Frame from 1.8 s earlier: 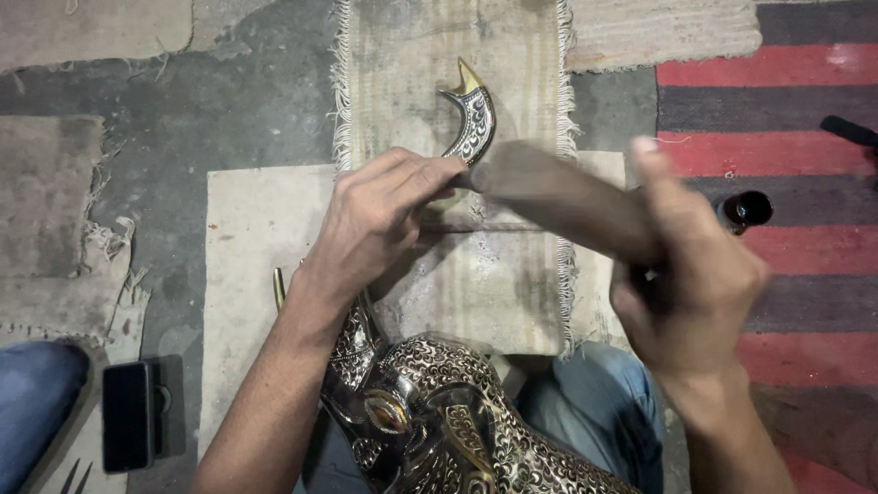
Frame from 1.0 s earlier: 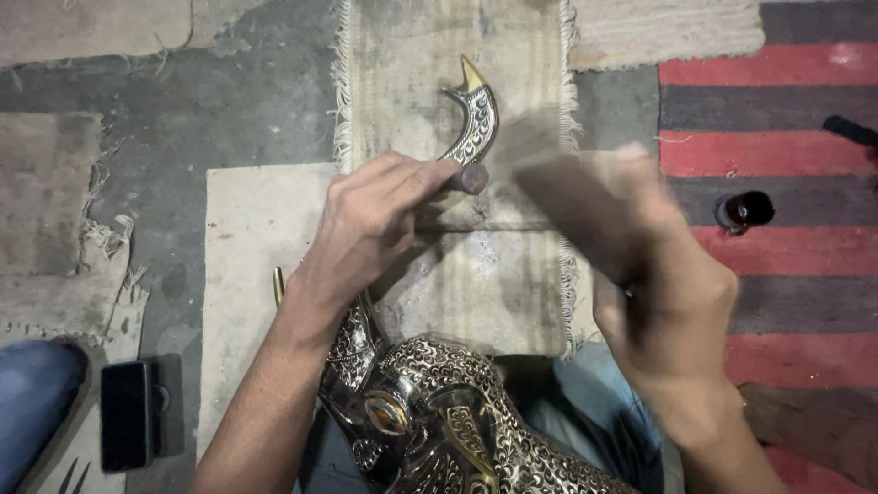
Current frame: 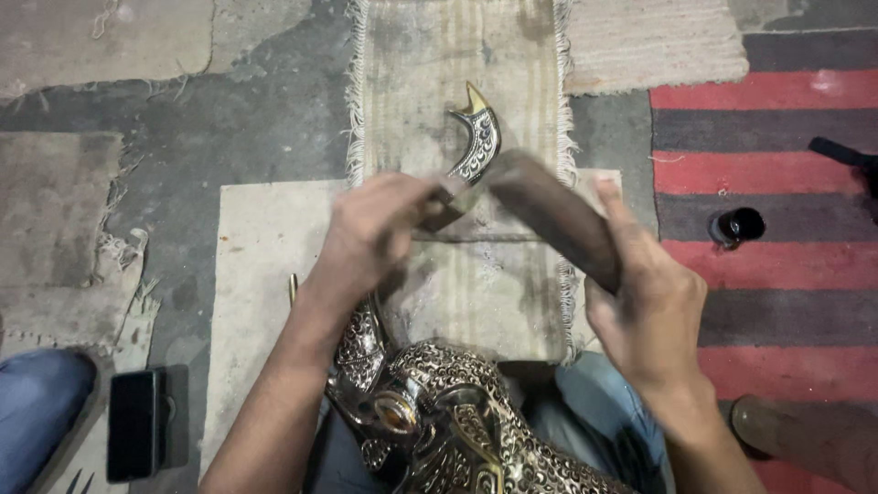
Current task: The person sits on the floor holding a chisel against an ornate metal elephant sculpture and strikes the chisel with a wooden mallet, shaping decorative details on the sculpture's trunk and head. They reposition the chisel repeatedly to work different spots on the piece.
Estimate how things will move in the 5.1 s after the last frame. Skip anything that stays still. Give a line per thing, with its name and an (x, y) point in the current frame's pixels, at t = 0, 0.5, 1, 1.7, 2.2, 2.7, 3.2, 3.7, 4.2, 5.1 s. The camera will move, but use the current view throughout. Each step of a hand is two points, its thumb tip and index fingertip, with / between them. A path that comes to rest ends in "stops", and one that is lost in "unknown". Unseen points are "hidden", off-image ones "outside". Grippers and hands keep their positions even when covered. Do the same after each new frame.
dark wooden mallet: (560, 224) (703, 339) (615, 267) (568, 244) (577, 229) (535, 244) (516, 243) (540, 237) (513, 230) (429, 263)
small metal chisel: (444, 199) (465, 167) (458, 177) (453, 190) (449, 200) (440, 203) (408, 224) (315, 165) (385, 229) hidden
left hand: (421, 197)/(444, 176) (454, 200)/(456, 154) (421, 194)/(448, 159) (425, 196)/(450, 174) (418, 205)/(440, 181) (405, 225)/(432, 190) (386, 219)/(413, 197) (358, 194)/(344, 162) (381, 237)/(396, 213) (373, 265)/(375, 247)
right hand: (609, 275)/(607, 184) (623, 372)/(639, 368) (597, 322)/(644, 268) (599, 307)/(664, 244) (589, 306)/(625, 237) (578, 308)/(592, 245) (571, 311)/(590, 227) (580, 308)/(604, 213) (565, 296)/(579, 200) (532, 284)/(501, 239)

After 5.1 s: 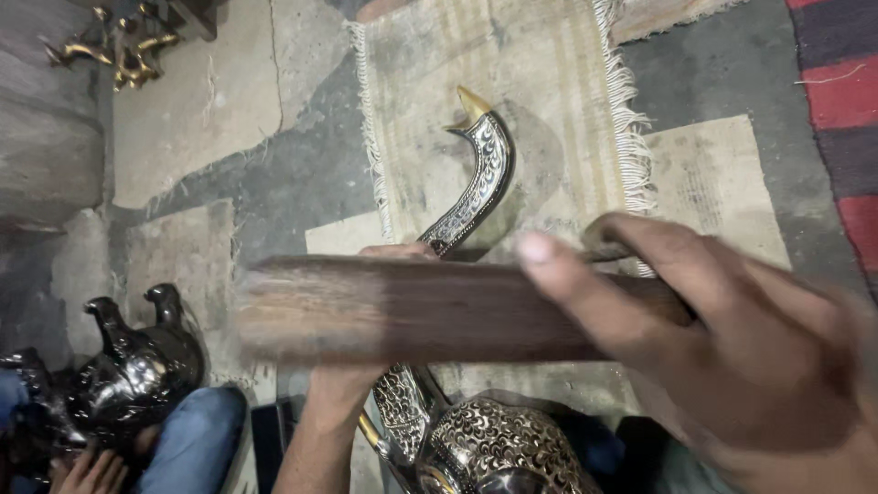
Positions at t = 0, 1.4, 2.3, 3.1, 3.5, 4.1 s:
dark wooden mallet: (460, 310) (492, 299) (475, 283) (468, 270) (464, 304) (461, 304)
left hand: (422, 304)/(423, 282) (421, 286)/(423, 265) (414, 293)/(419, 273) (415, 299)/(423, 278) stops
right hand: (605, 313)/(538, 274) (625, 312)/(548, 258) (618, 306)/(547, 261) (606, 285)/(530, 244) (604, 315)/(532, 270) (592, 303)/(505, 268)

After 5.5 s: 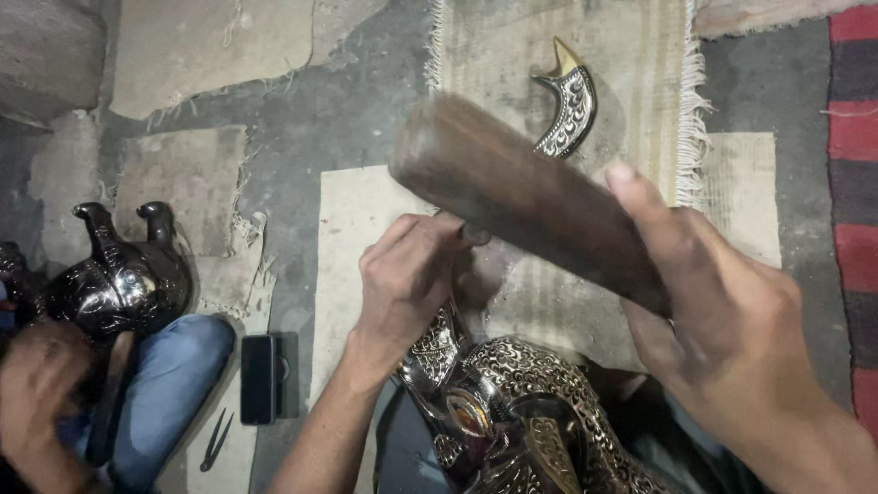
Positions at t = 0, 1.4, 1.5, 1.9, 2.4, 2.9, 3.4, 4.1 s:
dark wooden mallet: (538, 206) (525, 246) (519, 222) (509, 232) (531, 194) (498, 219) (473, 233) (469, 243)
small metal chisel: (466, 236) hidden hidden hidden (456, 238) (442, 255) (430, 274) (422, 283)
left hand: (446, 251)/(457, 231) (434, 260)/(449, 240) (434, 261)/(450, 246) (441, 254)/(448, 240) (436, 258)/(446, 238) (439, 260)/(444, 240) (429, 283)/(439, 244) (426, 286)/(433, 253)
right hand: (658, 285)/(606, 188) (657, 275)/(570, 222) (650, 300)/(586, 207) (648, 283)/(601, 193) (664, 265)/(596, 190) (651, 284)/(566, 194) (618, 263)/(534, 197) (601, 276)/(527, 165)

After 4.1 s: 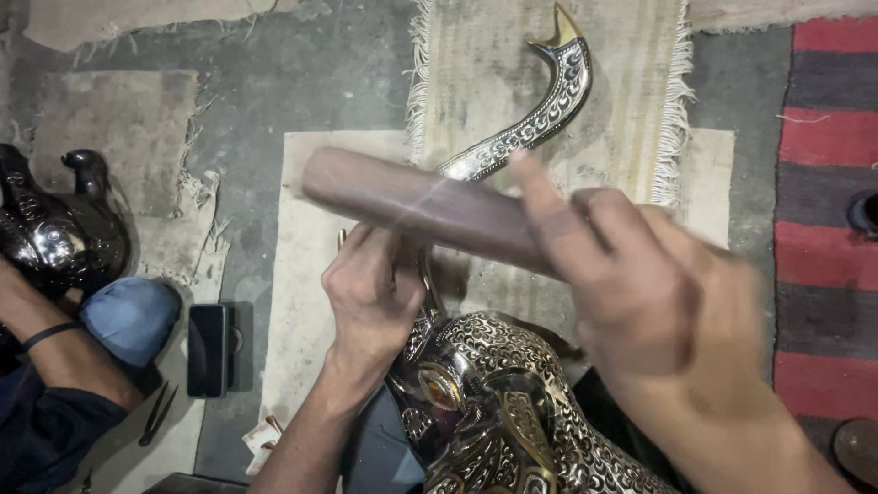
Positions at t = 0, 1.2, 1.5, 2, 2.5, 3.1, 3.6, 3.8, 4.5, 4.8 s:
dark wooden mallet: (453, 214) (479, 229) (480, 226) (458, 233) (467, 228) (458, 239) (439, 224) (460, 244) (441, 240) (460, 246)
small metal chisel: (395, 255) (397, 262) (399, 264) (393, 273) (391, 277) (390, 286) (392, 295) (396, 300) (400, 306) (401, 309)
left hand: (399, 259)/(409, 225) (403, 263)/(410, 225) (400, 261)/(409, 229) (400, 263)/(404, 235) (401, 267)/(405, 234) (405, 270)/(404, 246) (417, 274)/(401, 256) (419, 276)/(407, 263) (422, 284)/(414, 272) (424, 289)/(416, 277)
right hand: (580, 256)/(522, 136) (621, 275)/(550, 216) (617, 265)/(529, 199) (592, 242)/(524, 176) (602, 247)/(511, 169) (586, 241)/(511, 171) (598, 238)/(499, 150) (592, 255)/(495, 176) (564, 235)/(469, 150) (636, 300)/(546, 212)

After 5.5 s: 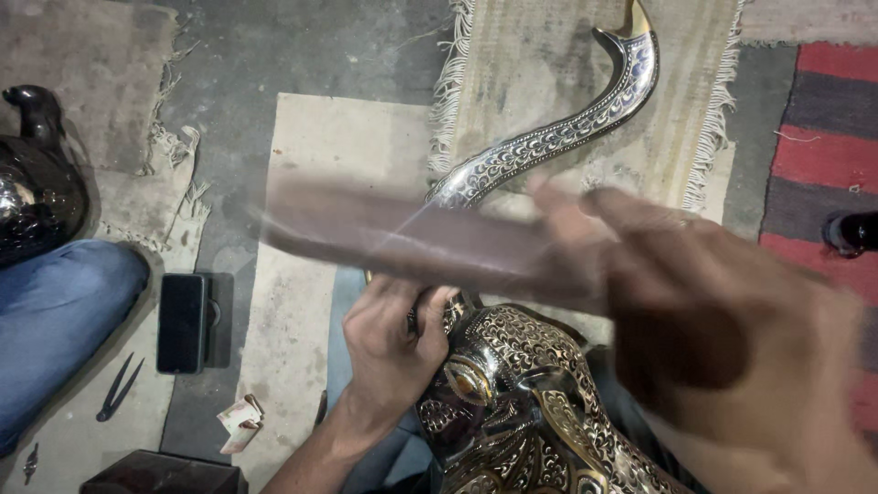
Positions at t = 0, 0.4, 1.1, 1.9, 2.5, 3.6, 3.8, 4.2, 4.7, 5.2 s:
dark wooden mallet: (466, 250) (494, 268) (512, 283) (811, 369) (777, 419) (563, 229) (554, 248) (556, 171) (527, 190) (553, 225)
small metal chisel: (417, 309) (420, 316) (422, 324) (329, 280) (446, 270) (460, 260) stops
left hand: (440, 287)/(439, 273) (440, 296)/(439, 286) (439, 307)/(439, 300) (362, 316)/(352, 283) (461, 294)/(444, 275) (466, 295)/(456, 261) (465, 294)/(456, 257) (469, 298)/(457, 260) (465, 302)/(462, 259) (463, 305)/(459, 265)
right hand: (596, 262)/(536, 165) (626, 336)/(548, 200) (627, 309)/(594, 229) (784, 437)/(811, 380) outside/(749, 464) (713, 310)/(646, 213) (716, 324)/(624, 203) (698, 286)/(641, 196) (661, 264)/(600, 183) (691, 285)/(632, 231)

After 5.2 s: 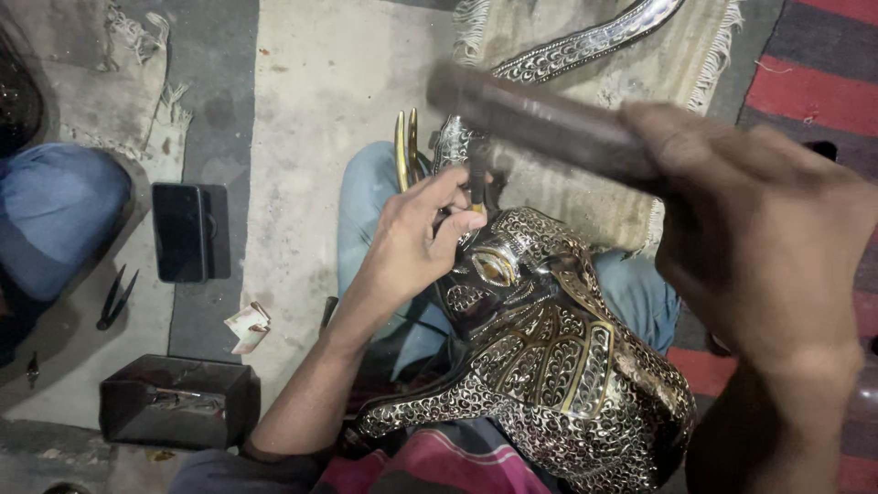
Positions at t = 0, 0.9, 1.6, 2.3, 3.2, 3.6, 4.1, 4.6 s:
dark wooden mallet: (576, 134) (574, 130) (565, 172) (793, 208) (578, 153) (573, 132) (606, 159) (655, 172)
small metal chisel: (477, 176) (477, 183) (478, 204) (473, 194) (481, 202) (485, 206) (489, 210) (503, 211)
left hand: (476, 213)/(474, 176) (474, 219)/(469, 174) (470, 230)/(477, 198) (468, 230)/(461, 191) (472, 230)/(470, 205) (472, 232)/(468, 215) (470, 230)/(472, 223) (487, 237)/(510, 195)
right hand: (687, 189)/(650, 140) (676, 183)/(652, 117) (668, 237)/(630, 145) (719, 276)/(756, 239) (682, 234)/(635, 161) (654, 218)/(638, 128) (687, 255)/(661, 171) (702, 259)/(689, 172)

